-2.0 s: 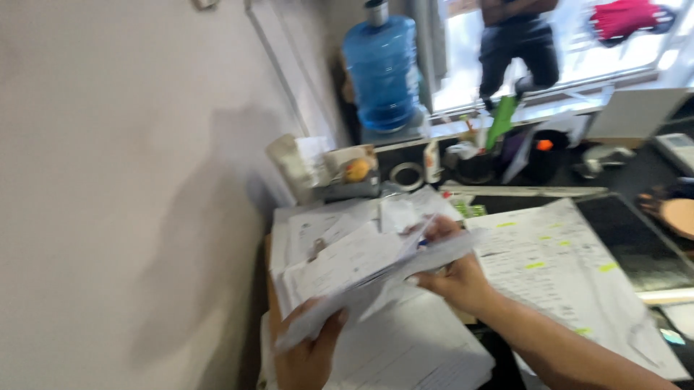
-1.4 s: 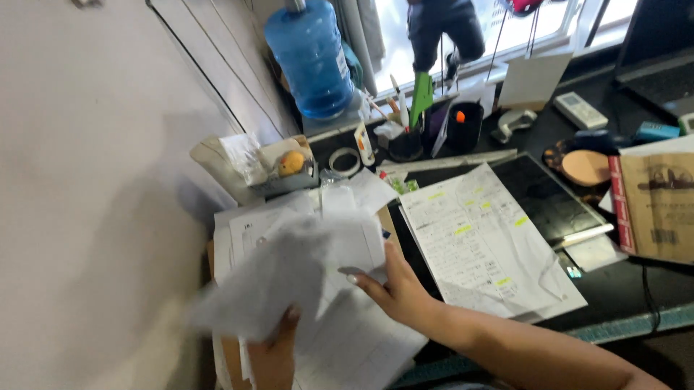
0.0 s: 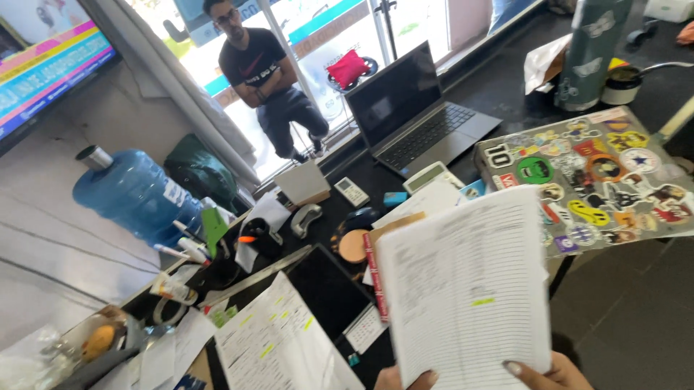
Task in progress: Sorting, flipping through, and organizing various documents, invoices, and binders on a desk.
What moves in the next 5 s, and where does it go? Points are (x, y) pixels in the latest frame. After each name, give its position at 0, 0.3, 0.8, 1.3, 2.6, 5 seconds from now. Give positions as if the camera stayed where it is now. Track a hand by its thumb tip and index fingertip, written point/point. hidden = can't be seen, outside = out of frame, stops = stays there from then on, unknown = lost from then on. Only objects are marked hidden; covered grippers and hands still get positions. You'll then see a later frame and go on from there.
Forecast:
bunch of filled-in forms with yellow highlight: (468, 295) (638, 253) outside outside outside hidden
sticker-covered binder: (586, 182) (586, 182) (650, 173) (657, 138) (633, 182) hidden
left hand: (437, 366)/(418, 377) (517, 299)/(511, 284) (580, 254)/(577, 223) (577, 184)/(563, 173) (574, 249)/(577, 231) outside
right hand: (513, 369)/(497, 353) (644, 349)/(648, 352) outside (685, 299)/outside (564, 248)/(572, 272) (355, 363)/(354, 362)

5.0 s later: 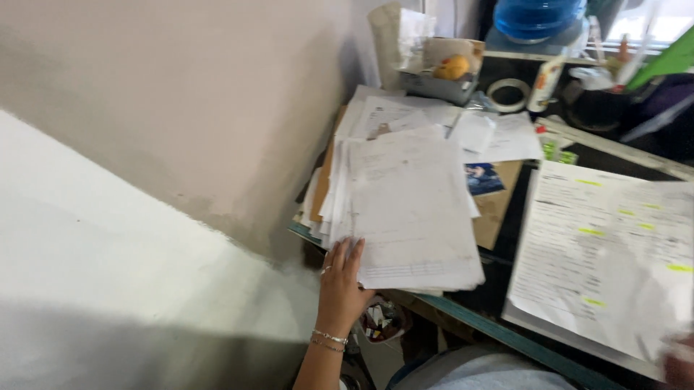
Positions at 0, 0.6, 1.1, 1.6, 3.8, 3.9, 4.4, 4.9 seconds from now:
thick paper stack with tan backing board: (412, 211) (402, 210) (495, 203) (625, 282) (654, 227) (622, 210) (556, 201) outside
metal bulldog clip: (381, 132) (369, 130) (482, 84) outside outside outside hidden hidden
left hand: (378, 287)/(362, 241) (352, 246)/(358, 238) (404, 273)/(420, 258) (504, 268)/(505, 238) (580, 189)/(567, 175) (546, 176)/(536, 159) (498, 179)/(477, 159) (576, 230)/(587, 214)
right hand: (649, 336)/(638, 330) (455, 257)/(472, 232) (570, 270)/(568, 264) (672, 346)/outside outside outside outside (628, 340)/outside

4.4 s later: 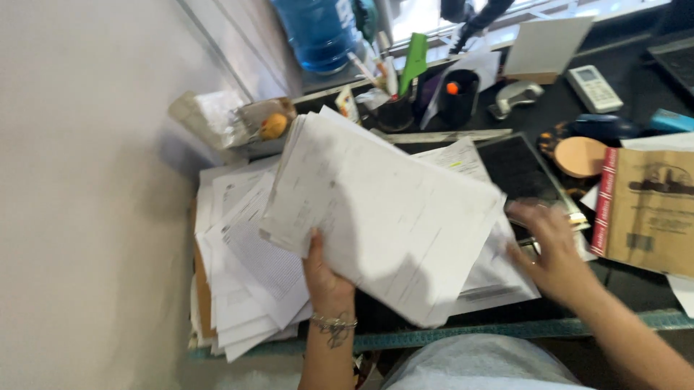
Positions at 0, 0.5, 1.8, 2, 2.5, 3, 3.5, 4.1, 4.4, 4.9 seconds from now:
thick paper stack with tan backing board: (380, 217) (507, 190) (464, 137) (466, 137) (481, 151) (481, 149) (467, 144) (430, 146) (397, 169) (406, 168)
metal bulldog clip: hidden hidden (533, 225) (533, 225) (533, 225) (533, 225) (533, 225) (533, 225) (542, 222) (511, 285)
left hand: (319, 230)/(305, 212) (402, 235)/(408, 213) (413, 181)/(378, 164) (408, 181)/(400, 180) (422, 170)/(413, 148) (426, 189)/(416, 176) (434, 186)/(432, 180) (394, 264)/(413, 230) (395, 228)/(389, 208) (409, 232)/(400, 211)
right hand: (510, 246)/(508, 212) (496, 282)/(521, 249) (489, 179)/(489, 155) (494, 177)/(494, 153) (501, 179)/(503, 154) (499, 184)/(496, 169) (494, 150)/(502, 172) (536, 156)/(519, 171) (535, 210)/(544, 209) (516, 282)/(503, 270)

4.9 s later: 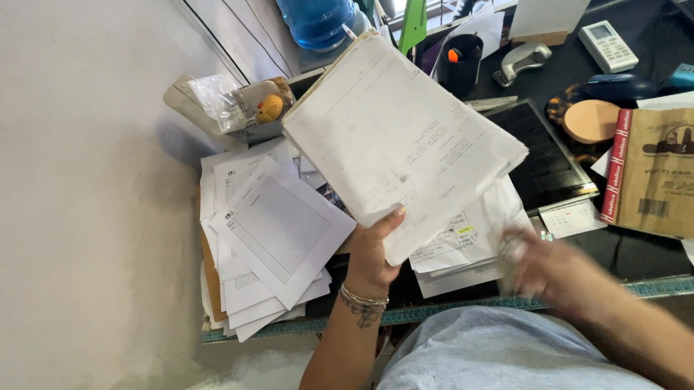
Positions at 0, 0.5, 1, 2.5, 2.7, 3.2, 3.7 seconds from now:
thick paper stack with tan backing board: (399, 146) (427, 152) (431, 149) (405, 152) (408, 150) (405, 142) (528, 204)
metal bulldog clip: (510, 260) (502, 363) (507, 368) (506, 217) (509, 215) (520, 230) (510, 315)
left hand: (404, 211)/(396, 191) (425, 222)/(417, 194) (431, 225)/(422, 196) (451, 233)/(405, 188) (455, 232)/(411, 186) (458, 245)/(439, 213) (473, 270)/(474, 235)
right hand: (516, 257)/(503, 245) (504, 337)/(493, 351) (515, 358)/(541, 367) (535, 216)/(547, 254) (537, 216)/(544, 254) (551, 225)/(526, 223) (690, 254)/(624, 219)

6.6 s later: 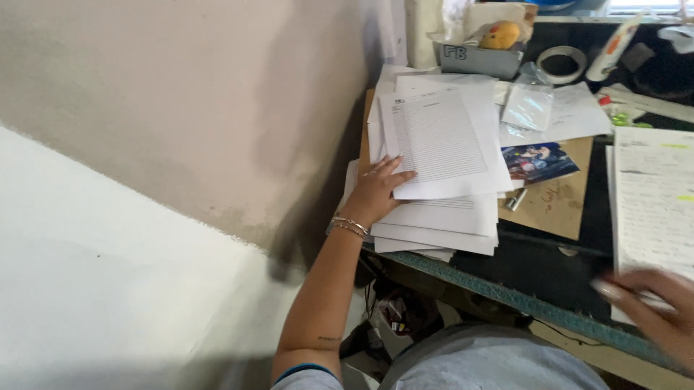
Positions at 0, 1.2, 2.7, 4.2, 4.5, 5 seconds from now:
loose blank ruled forms: (442, 141) (434, 179) (455, 163) (495, 135) (469, 170) (459, 213)
small handwritten note sheet: hidden hidden hidden hidden (370, 171) (471, 213)
left hand: (401, 199)/(415, 173) (396, 210)/(367, 179) (393, 216)/(374, 197) (364, 217)/(365, 202) (288, 201)/(291, 195) (398, 183)/(401, 171)
right hand: (591, 289)/(580, 270) (465, 251)/(466, 201) (490, 203)/(502, 223) (520, 186)/(528, 197) (477, 225)/(470, 198) (530, 245)/(518, 255)

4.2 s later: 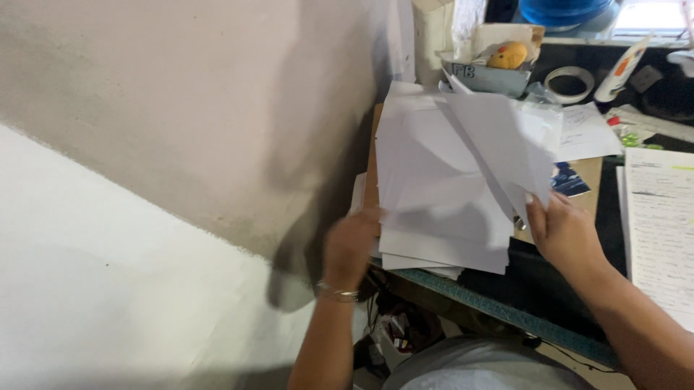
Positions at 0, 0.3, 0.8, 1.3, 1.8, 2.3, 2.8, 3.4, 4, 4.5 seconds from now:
loose blank ruled forms: (504, 152) (478, 185) (467, 228) stops
small handwritten note sheet: hidden (381, 185) (481, 229) (554, 237) (548, 247) (602, 344) outside outside hidden hidden
left hand: (372, 230)/(373, 215) (298, 213)/(301, 206) (410, 197)/(412, 185) (493, 188)/(497, 175) (485, 203)/(488, 189) outside/(650, 327) outside outside outside outside
right hand: (529, 204)/(537, 214) (485, 241)/(478, 214) (540, 263)/(528, 273) (601, 282)/(607, 314) (602, 291)/(603, 319) (615, 360)/(609, 374) outside outside outside outside

